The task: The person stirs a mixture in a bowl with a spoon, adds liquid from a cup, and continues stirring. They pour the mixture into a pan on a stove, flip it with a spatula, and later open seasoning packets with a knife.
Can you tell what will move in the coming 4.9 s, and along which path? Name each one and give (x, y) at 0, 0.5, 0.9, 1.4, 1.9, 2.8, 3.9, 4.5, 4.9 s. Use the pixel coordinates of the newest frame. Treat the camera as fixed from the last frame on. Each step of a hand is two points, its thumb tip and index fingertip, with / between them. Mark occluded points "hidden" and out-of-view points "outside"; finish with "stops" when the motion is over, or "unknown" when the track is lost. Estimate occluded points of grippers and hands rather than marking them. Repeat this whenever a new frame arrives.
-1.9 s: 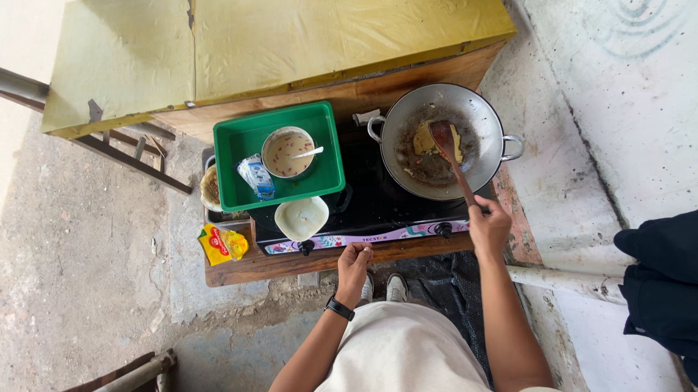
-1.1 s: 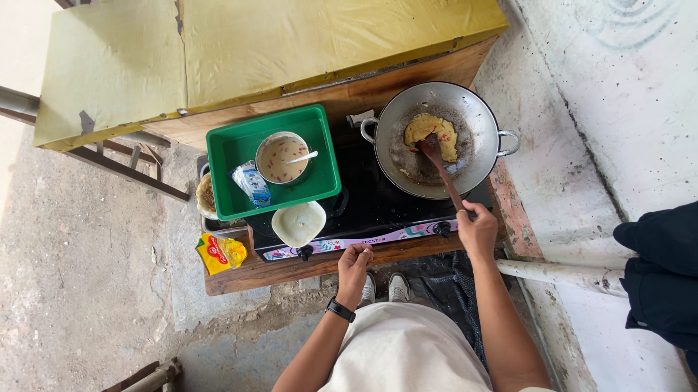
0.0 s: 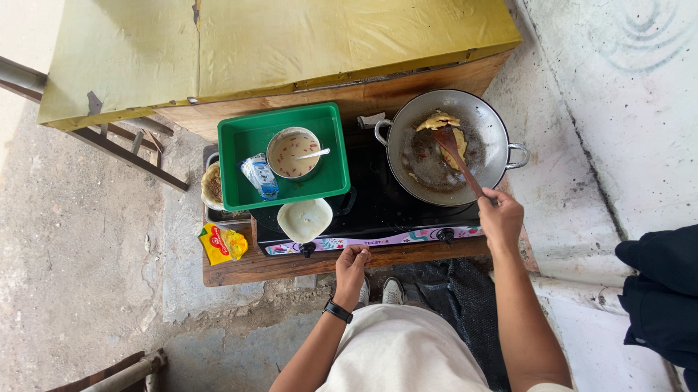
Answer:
wooden spatula: (459, 160) (462, 159) (453, 153) (451, 177) (451, 179) (454, 189) (359, 212) (243, 243) (259, 220)
yellow fritter: (444, 135) (448, 140) (442, 145) (446, 140) (435, 142) (431, 160) (454, 181) stops
left hand: (365, 251)/(367, 250) (364, 250)/(367, 249) (366, 250)/(368, 250) (361, 249)/(363, 249) (362, 250)/(365, 249) (363, 262)/(365, 261) (332, 281)/(341, 293) (193, 337)/(202, 343) (177, 337)/(186, 343)
right hand: (481, 202)/(484, 192) (490, 190)/(489, 184) (478, 183)/(483, 172) (481, 212)/(483, 205) (482, 217)/(484, 210) (474, 235)/(476, 229) (391, 289)/(390, 292) (251, 298)/(245, 298) (248, 263)/(247, 261)

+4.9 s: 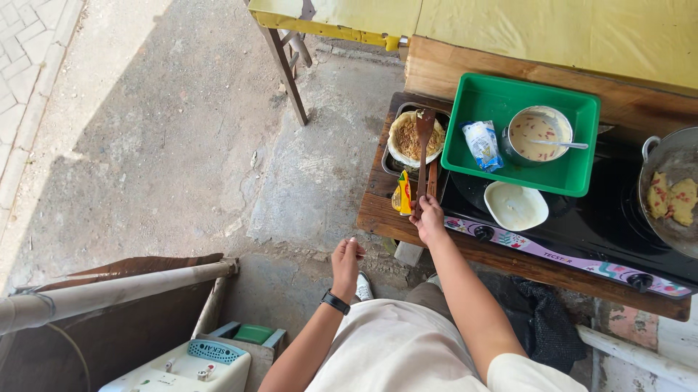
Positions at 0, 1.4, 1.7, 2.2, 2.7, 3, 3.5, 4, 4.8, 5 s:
wooden spatula: (423, 156) (352, 184) (352, 184) (352, 184) hidden hidden hidden hidden hidden hidden
left hand: (353, 241)/(360, 249) (414, 295)/(413, 264) (410, 371)/(401, 326) outside outside outside outside outside outside outside
right hand: (422, 194)/(419, 192) (422, 297)/(419, 265) (406, 346)/(394, 308) outside outside outside outside outside outside outside

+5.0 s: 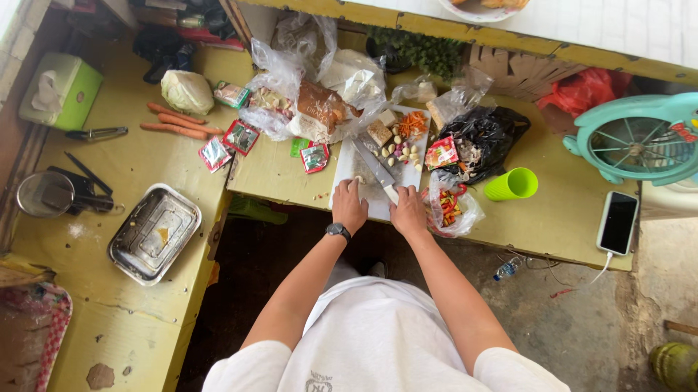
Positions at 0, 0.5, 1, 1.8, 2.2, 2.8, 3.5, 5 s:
white-handled knife: (378, 173) (388, 196) (386, 191) (380, 200) (373, 195) (373, 197) (376, 204) (338, 166)
left hand: (364, 200)/(358, 180) (340, 196)/(342, 182) (264, 111)/(260, 101) (275, 88)/(272, 80) (250, 89)/(247, 86) (303, 198)/(304, 198) (336, 224)/(342, 224) (322, 172)/(322, 173)
right hand: (390, 204)/(399, 187) (395, 224)/(396, 214) (372, 214)/(371, 211) (359, 219)/(359, 214) (356, 213)/(356, 207) (375, 230)/(375, 224) (386, 239)/(383, 232) (310, 181)/(318, 163)

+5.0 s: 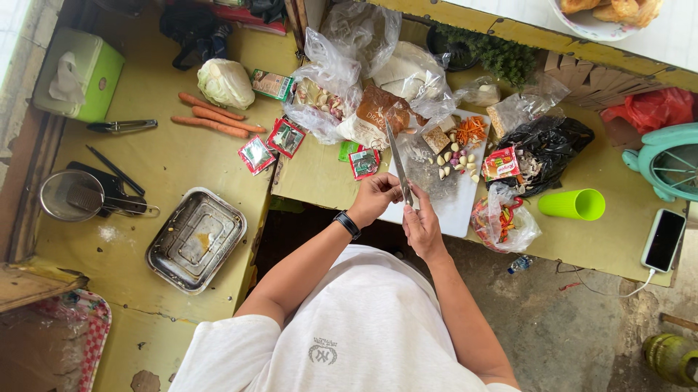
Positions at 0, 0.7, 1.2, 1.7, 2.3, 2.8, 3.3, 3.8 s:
white-handled knife: (400, 172) (424, 197) (438, 207) (442, 219) (469, 239) (484, 243) stops
garlic clove: (399, 189) (407, 184) (417, 195) (433, 220) (460, 236) (472, 238) stops
left hand: (402, 187)/(401, 189) (407, 183)/(410, 180) (415, 198)/(417, 191) (431, 218)/(434, 213) (455, 237)/(458, 231) (467, 239)/(470, 234) stops
right hand: (406, 206)/(408, 184) (428, 195)/(422, 182) (444, 219)/(438, 198) (458, 243)/(448, 216) (480, 259)/(466, 236) (497, 262)/(480, 240) stops

